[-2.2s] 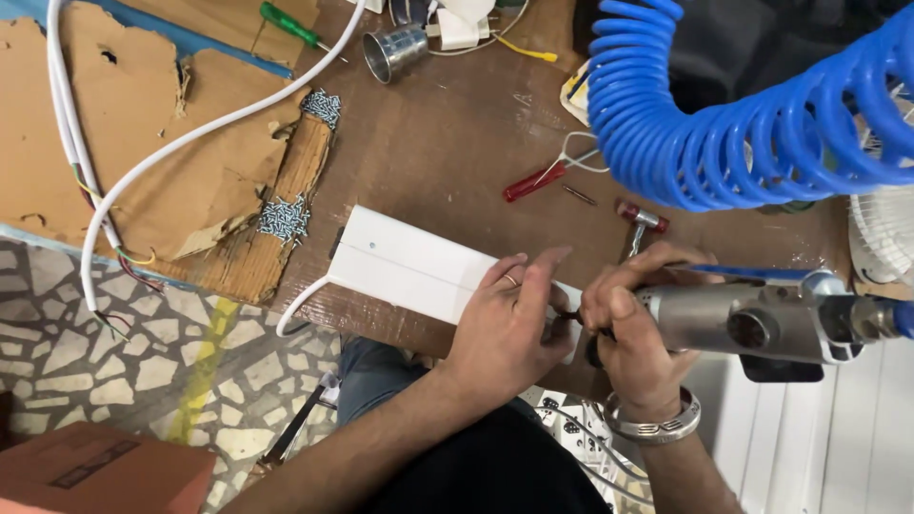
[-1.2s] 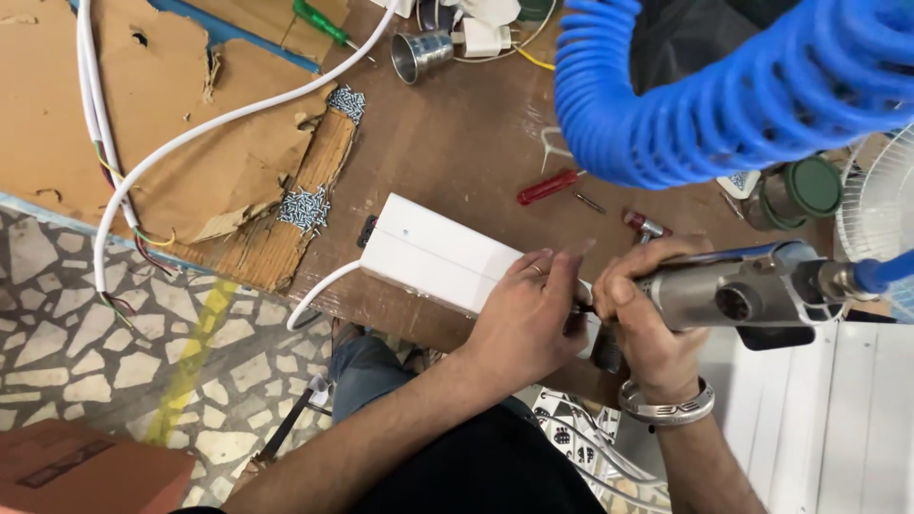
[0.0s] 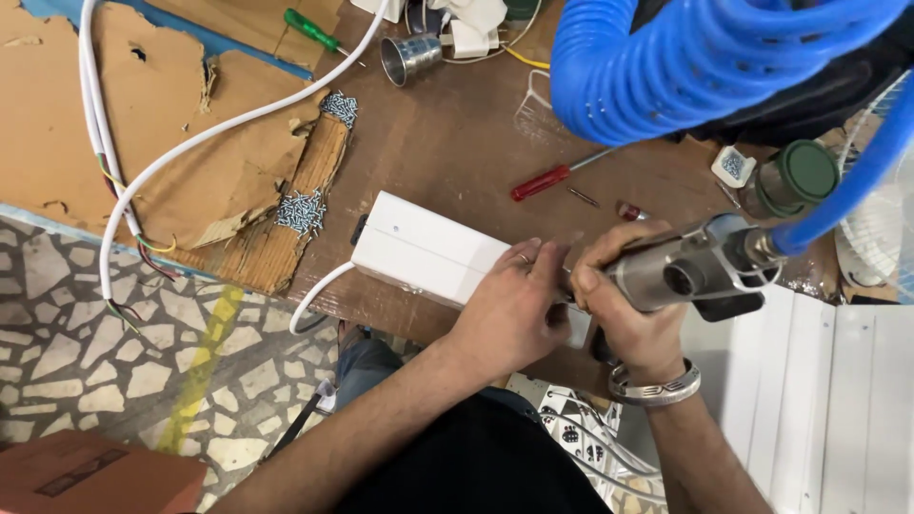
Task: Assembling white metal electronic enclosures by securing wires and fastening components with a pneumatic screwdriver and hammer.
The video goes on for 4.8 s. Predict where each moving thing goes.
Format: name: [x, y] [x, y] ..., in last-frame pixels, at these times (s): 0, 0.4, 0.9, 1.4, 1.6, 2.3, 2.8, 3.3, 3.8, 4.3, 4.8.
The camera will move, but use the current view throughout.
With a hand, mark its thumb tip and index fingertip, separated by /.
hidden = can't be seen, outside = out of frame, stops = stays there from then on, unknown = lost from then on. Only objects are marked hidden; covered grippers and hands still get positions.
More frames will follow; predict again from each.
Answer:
white metal enclosure with cable: [471, 268] [471, 268] [476, 269] [477, 271] [490, 280] [499, 291] [496, 311] [496, 341] [525, 290] stops
silver pneumatic screwdriver with blue coiled hose: [668, 271] [665, 271] [678, 284] [701, 295] [751, 292] [653, 340] [624, 282] stops
small hammer with red-tipped head: [631, 217] [631, 217] [631, 217] [631, 217] [631, 217] [631, 217] [631, 217] [631, 217] [631, 217] [681, 264] [564, 410]
left hand: [556, 313]/[565, 238] [556, 314]/[564, 239] [559, 317]/[561, 242] [558, 314]/[568, 240] [568, 322]/[582, 245] [522, 261]/[493, 244] [403, 240]/[402, 237] [424, 281]/[413, 263] [438, 317]/[437, 223] [476, 330]/[478, 239] [486, 323]/[483, 238]
right hand: [583, 273]/[610, 245] [587, 269]/[609, 244] [581, 276]/[598, 244] [586, 278]/[609, 242] [615, 269]/[637, 232] [588, 337]/[632, 317] [604, 316]/[587, 308] [578, 343]/[548, 345] [585, 346]/[617, 275] [655, 278]/[673, 272] [537, 389]/[536, 389]

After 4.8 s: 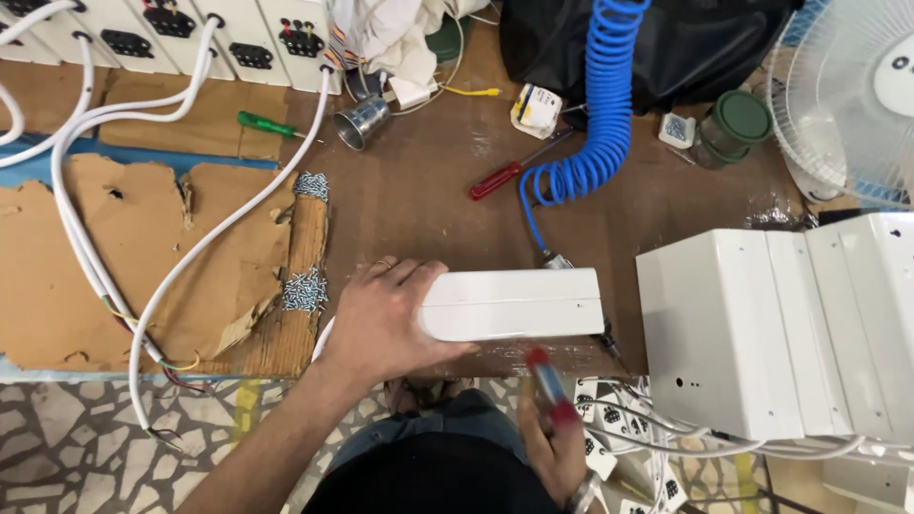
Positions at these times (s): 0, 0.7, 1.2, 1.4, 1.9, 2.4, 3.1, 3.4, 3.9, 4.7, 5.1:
white metal enclosure with cable: [488, 306] [422, 333] [430, 317] [430, 317] [438, 313] [438, 311] [491, 303] [478, 312] [482, 316] [496, 311] [496, 311]
silver pneumatic screwdriver with blue coiled hose: [561, 264] [561, 264] [561, 264] [561, 264] [561, 264] [561, 264] [561, 264] [561, 264] [561, 264] [572, 275] [705, 309]
small hammer with red-tipped head: [550, 403] [204, 384] [237, 362] [282, 356] [293, 351] [477, 371] [527, 410] [618, 440] [595, 394] [605, 245] [605, 245]
left hand: [466, 346]/[440, 270] [259, 404]/[274, 395] [278, 384]/[294, 390] [305, 377]/[319, 388] [313, 371]/[327, 387] [381, 379]/[339, 276] [425, 341]/[417, 266] [540, 348]/[529, 274] [556, 349]/[541, 277] [400, 238]/[399, 223] [273, 285]/[287, 273]
right hand: [536, 395]/[535, 396] [302, 417]/[315, 296] [341, 357]/[355, 266] [342, 353]/[352, 265] [343, 353]/[351, 265] [451, 378]/[460, 379] [515, 417]/[520, 420] [581, 415]/[583, 427] [578, 409]/[572, 413] [568, 311]/[576, 285] [692, 300]/[664, 277]

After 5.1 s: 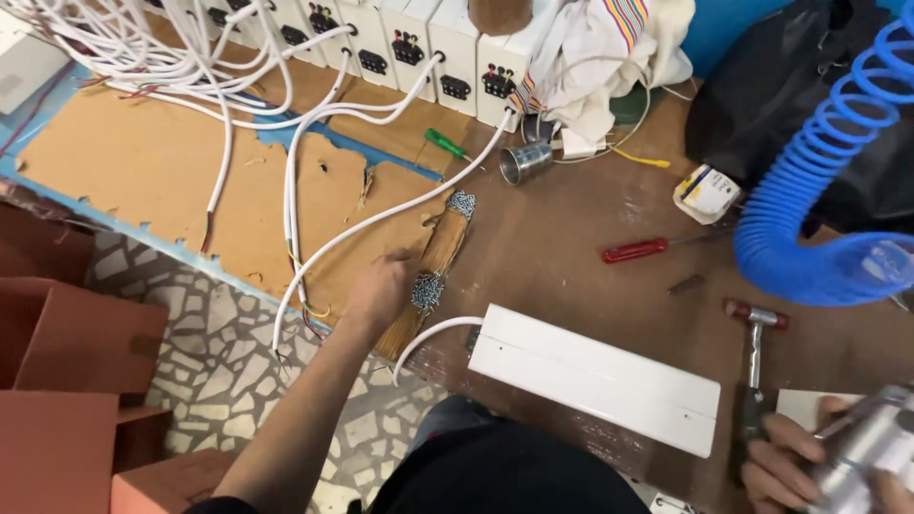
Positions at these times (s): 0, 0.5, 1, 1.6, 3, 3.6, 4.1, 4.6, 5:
white metal enclosure with cable: [594, 378] [594, 378] [594, 378] [594, 378] [594, 378] [594, 378] [594, 378] [572, 354] [556, 351]
silver pneumatic screwdriver with blue coiled hose: [864, 450] [842, 473] [748, 371] [737, 318] [658, 294] [635, 340] [574, 347] [577, 356] [586, 350]
small silver screw: hidden hidden hidden [511, 342] [533, 327] [497, 340] [483, 333] stops
left hand: [409, 275]/[422, 269] [415, 280]/[414, 279] [410, 261]/[414, 269] [492, 337]/[492, 340] [508, 321]/[519, 315] [495, 353]/[482, 296] [495, 353]/[481, 286] stops
right hand: [850, 436]/[817, 397] [832, 493]/[815, 441] [740, 390]/[717, 328] [696, 307]/[705, 260] [676, 319]/[667, 296] [607, 333]/[604, 319] [521, 335]/[550, 307] [508, 334]/[531, 312] [506, 327]/[524, 305]

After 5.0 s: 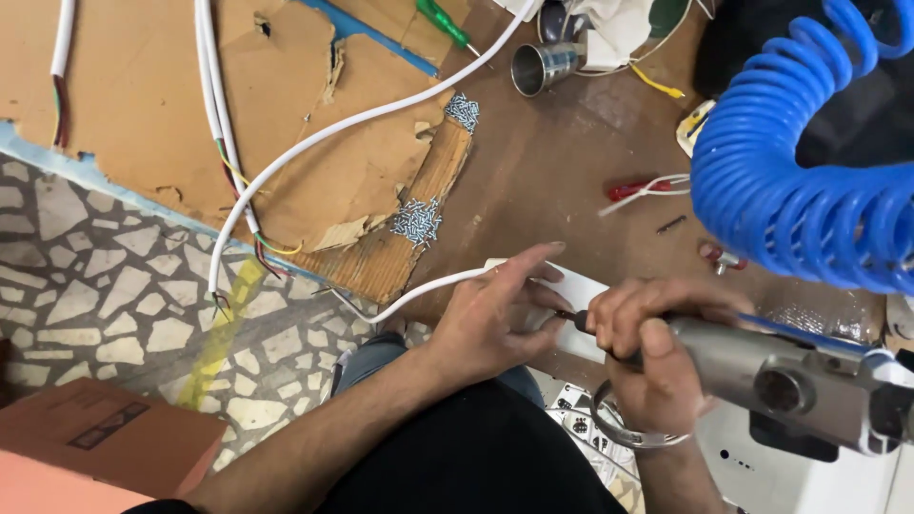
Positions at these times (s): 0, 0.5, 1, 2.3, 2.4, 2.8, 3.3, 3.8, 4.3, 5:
white metal enclosure with cable: [586, 307] [585, 307] [645, 335] stops
silver pneumatic screwdriver with blue coiled hose: [743, 368] [741, 367] [773, 382] outside outside outside outside outside outside outside
small silver screw: hidden hidden hidden hidden hidden [771, 467] [783, 476] [762, 477] [739, 473] [765, 479]
left hand: [559, 330]/[556, 248] [557, 334]/[559, 251] [527, 289]/[532, 248] [475, 190]/[461, 181] [516, 212]/[508, 208] [758, 469]/[770, 452] [774, 483]/[782, 460] [754, 488]/[753, 466] [729, 471]/[731, 464] [747, 478]/[779, 444]
right hand: [649, 333]/[655, 298] [651, 333]/[657, 299] [789, 379]/[773, 365] outside/[804, 481] outside/[806, 486] outside/[832, 504] outside/[829, 508] outside/[849, 511] outside outside

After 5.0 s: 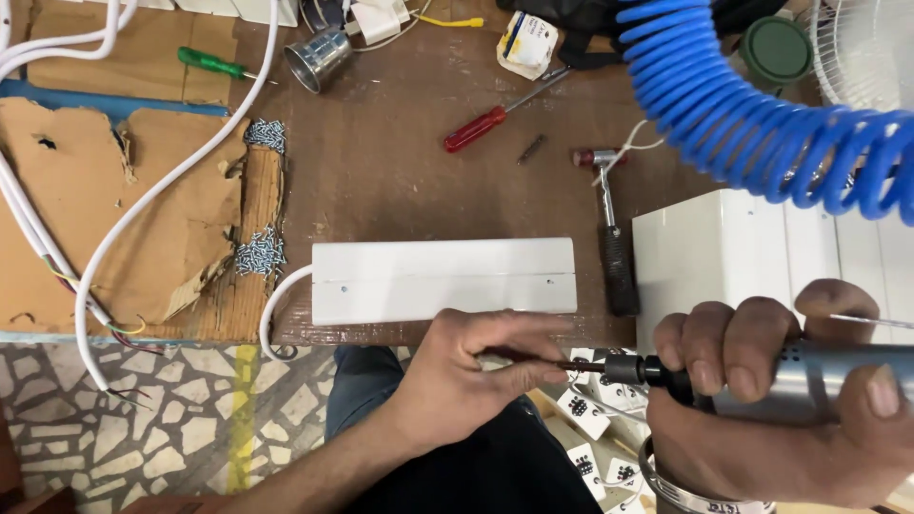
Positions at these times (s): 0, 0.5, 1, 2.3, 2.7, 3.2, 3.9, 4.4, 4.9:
silver pneumatic screwdriver with blue coiled hose: [800, 383] [721, 286] [690, 280] [690, 273] [690, 266] [701, 210] [660, 199] [646, 263] [652, 256]
small silver screw: [563, 366] [557, 273] [557, 276] [558, 273] [561, 271] hidden hidden hidden hidden
left hand: [548, 372]/[567, 325] [546, 281]/[544, 204] [548, 275]/[540, 186] [548, 275]/[536, 188] [544, 281]/[538, 180] [634, 247]/[653, 151] [703, 262]/[755, 206] [556, 285]/[556, 262] [566, 289]/[577, 252]
right hand: [863, 392]/[794, 344] [663, 272]/[676, 220] [607, 260]/[638, 221] [594, 243]/[626, 223] [602, 236]/[629, 201] [626, 219]/[629, 197] [588, 227]/[609, 187] [567, 272]/[575, 230] [568, 271]/[572, 229]

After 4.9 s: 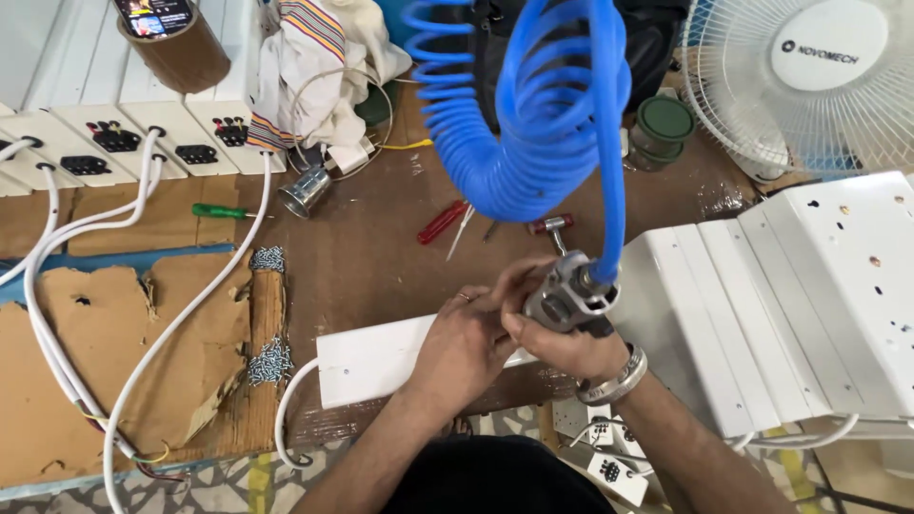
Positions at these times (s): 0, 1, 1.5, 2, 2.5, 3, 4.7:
silver pneumatic screwdriver with blue coiled hose: [568, 297] [562, 289] [560, 282] [559, 306] [656, 283] [691, 345] [695, 343]
left hand: [520, 340]/[520, 308] [489, 322]/[481, 281] [583, 328]/[588, 303] [512, 346]/[508, 318] [511, 323]/[511, 308] [252, 273]/[246, 269] [280, 320]/[280, 317]
right hand: [507, 323]/[503, 289] [506, 321]/[513, 283] [526, 325]/[520, 285] [503, 335]/[508, 301] [570, 311]/[564, 262] [654, 350]/[628, 348] [654, 362]/[661, 369]

